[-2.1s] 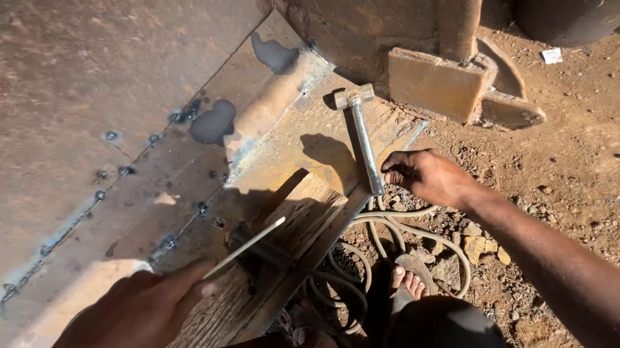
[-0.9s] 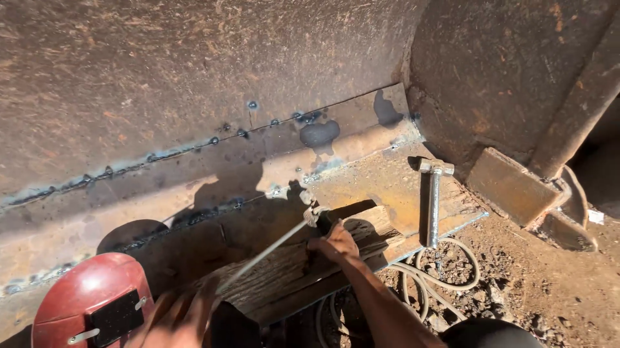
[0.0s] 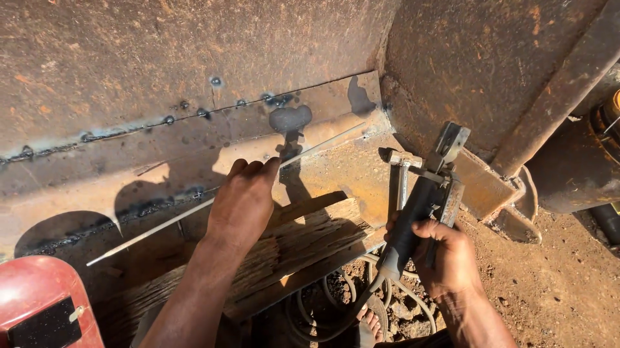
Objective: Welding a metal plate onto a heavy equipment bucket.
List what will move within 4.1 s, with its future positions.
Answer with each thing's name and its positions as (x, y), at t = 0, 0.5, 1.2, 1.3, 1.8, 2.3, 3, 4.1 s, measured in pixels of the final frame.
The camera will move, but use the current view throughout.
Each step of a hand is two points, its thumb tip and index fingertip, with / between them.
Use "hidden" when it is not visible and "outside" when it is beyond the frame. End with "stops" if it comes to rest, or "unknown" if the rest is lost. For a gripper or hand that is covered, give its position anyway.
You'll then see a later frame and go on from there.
thin grey welding rod: (232, 191) (237, 127) (355, 187) (353, 191) (358, 200) (358, 193) (366, 190) (388, 196)
black electrode holder with cable: (426, 198) (446, 194) (514, 263) (519, 266) (496, 236) (496, 230) (499, 233) (495, 228)
left hand: (254, 189)/(271, 162) (269, 138)/(268, 138) (347, 189)/(356, 187) (344, 193)/(351, 192) (353, 211)/(352, 208) (352, 194)/(361, 192) (359, 191)/(366, 188) (377, 198)/(382, 194)
right hand: (418, 228)/(406, 216) (440, 215)/(431, 206) (498, 279)/(496, 260) (508, 280)/(503, 261) (483, 272)/(461, 247) (482, 260)/(467, 234) (482, 267)/(470, 236) (477, 259)/(460, 238)

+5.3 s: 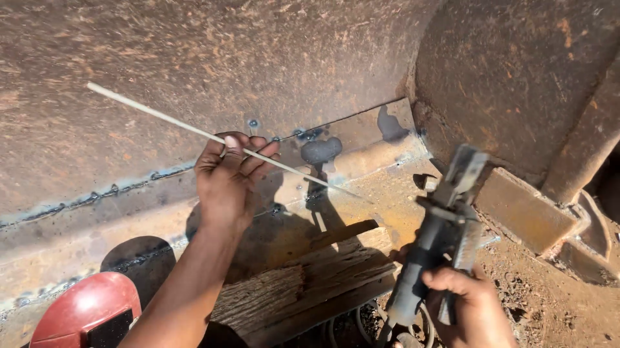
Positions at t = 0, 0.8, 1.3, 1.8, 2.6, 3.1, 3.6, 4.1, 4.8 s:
thin grey welding rod: (237, 147) (234, 164) (228, 164) (232, 165) (218, 163) (219, 164) (203, 162) (194, 160) (196, 163)
black electrode holder with cable: (438, 242) (394, 248) (400, 245) (401, 246) (401, 246) (402, 245) (410, 245) stops
left hand: (236, 137)/(248, 142) (194, 153)/(205, 156) (196, 154)/(209, 158) (205, 156)/(213, 160) (198, 154)/(208, 160) (199, 155)/(208, 161) (182, 156)/(198, 161) (195, 160)/(202, 162) (219, 161)/(232, 163)
right hand: (432, 274)/(421, 250) (395, 287)/(383, 262) (397, 281)/(387, 263) (401, 281)/(390, 258) (401, 280)/(392, 260) (400, 280)/(391, 256) (401, 274)/(401, 266) (407, 278)/(403, 265) (411, 268)/(420, 262)

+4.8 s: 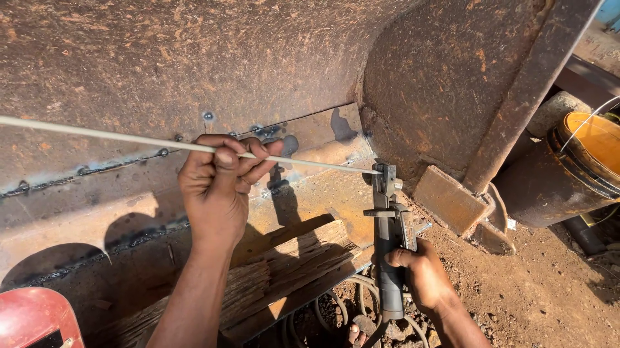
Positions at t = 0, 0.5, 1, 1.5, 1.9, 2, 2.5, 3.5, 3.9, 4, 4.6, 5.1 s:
thin grey welding rod: (205, 149) (230, 144) (279, 207) (262, 208) (267, 206) (267, 207) (239, 203) (372, 137) (413, 163) (414, 162) (427, 150) (366, 172)
black electrode holder with cable: (388, 237) (390, 232) (398, 227) (401, 227) (401, 225) (402, 225) (393, 230) (443, 227) (459, 235) (460, 235) (448, 204) (421, 225)
red handheld welding shield: (35, 324) (35, 324) (35, 324) (35, 324) (35, 324) (35, 324) (35, 324) outside (60, 309) (72, 287) (118, 202) (266, 139)
left hand: (231, 148)/(244, 150) (252, 152)/(230, 145) (305, 206)/(328, 184) (302, 200)/(330, 185) (307, 198)/(331, 184) (308, 198)/(331, 184) (294, 196)/(320, 186) (81, 286)/(77, 282) unknown
right hand: (391, 255)/(395, 250) (385, 254)/(384, 249) (389, 260)/(396, 244) (396, 253)/(389, 239) (398, 254)/(387, 235) (399, 254)/(388, 235) (387, 261)/(386, 248) (451, 221)/(436, 220) (452, 223)/(449, 224) (442, 231)/(456, 224) (436, 187)/(439, 192) (404, 224)/(419, 218)

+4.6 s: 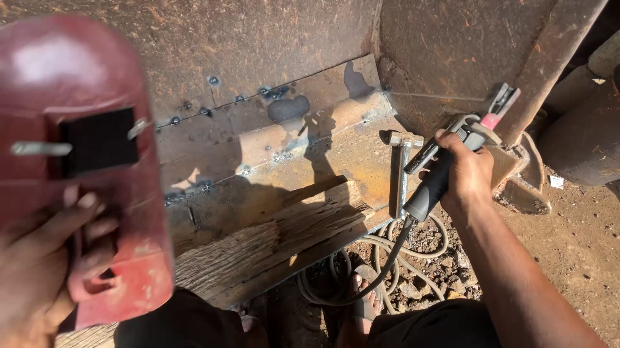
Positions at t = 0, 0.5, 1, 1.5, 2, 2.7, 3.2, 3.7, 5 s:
thin grey welding rod: (429, 96) (368, 130) (361, 133) (378, 134) (397, 134) (396, 135) (365, 131) (362, 134) (378, 160)
black electrode holder with cable: (453, 155) (428, 181) (420, 179) (417, 180) (413, 182) (414, 183) (421, 178) (415, 179) (427, 223)
red handheld welding shield: (77, 169) (218, 94) (227, 110) (272, 131) (290, 146) (287, 145) (229, 108) (252, 119) (238, 116)
left hand: (86, 200)/(89, 210) (234, 114)/(236, 129) (240, 132)/(240, 146) (281, 157)/(276, 168) (296, 170)/(286, 180) (294, 168)/(283, 184) (240, 128)/(239, 146) (264, 144)/(265, 156) (248, 133)/(245, 148)
right hand: (439, 137)/(445, 143) (408, 181)/(428, 174) (399, 178)/(415, 176) (399, 180)/(415, 175) (397, 180)/(407, 173) (396, 182)/(408, 175) (406, 176)/(421, 172) (402, 174)/(414, 171) (420, 221)/(427, 216)

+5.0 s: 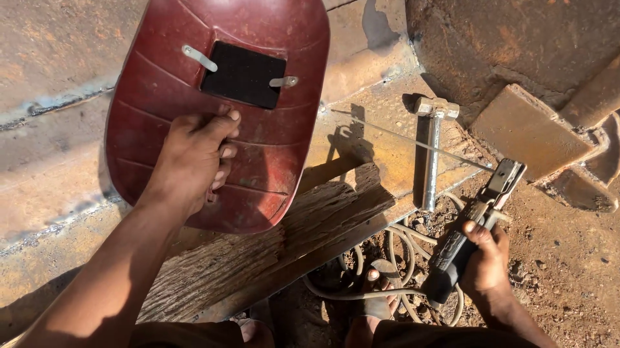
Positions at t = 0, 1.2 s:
thin grey welding rod: (411, 139) (451, 169)
black electrode holder with cable: (472, 229) (449, 231)
red handheld welding shield: (218, 108) (318, 160)
left hand: (236, 112)/(232, 135) (311, 177)/(291, 192)
right hand: (467, 229)/(468, 216) (441, 228)/(441, 218)

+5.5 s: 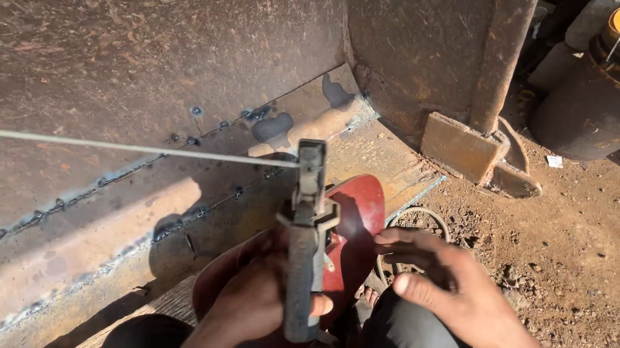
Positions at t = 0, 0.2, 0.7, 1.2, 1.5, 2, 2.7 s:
thin grey welding rod: (126, 148) (244, 103) (378, 134) (351, 156) (349, 162) (350, 163) (382, 175)
black electrode holder with cable: (306, 237) (378, 221) (410, 204) (384, 221) (381, 223) (379, 220) (376, 221)
red handheld welding shield: (329, 251) (322, 247) (214, 152) (217, 126) (227, 124) (253, 135) (281, 163)
left hand: (325, 308)/(311, 292) (346, 271)/(333, 263) (234, 156)/(225, 167) (227, 130)/(226, 147) (234, 126)/(234, 143) (253, 147)/(249, 164) (274, 168)/(272, 177)
right hand: (399, 273)/(390, 239) (358, 276)/(361, 230) (411, 190)/(418, 194) (368, 211)/(407, 221) (366, 213)/(395, 219) (365, 212)/(383, 217) (365, 213)/(380, 214)

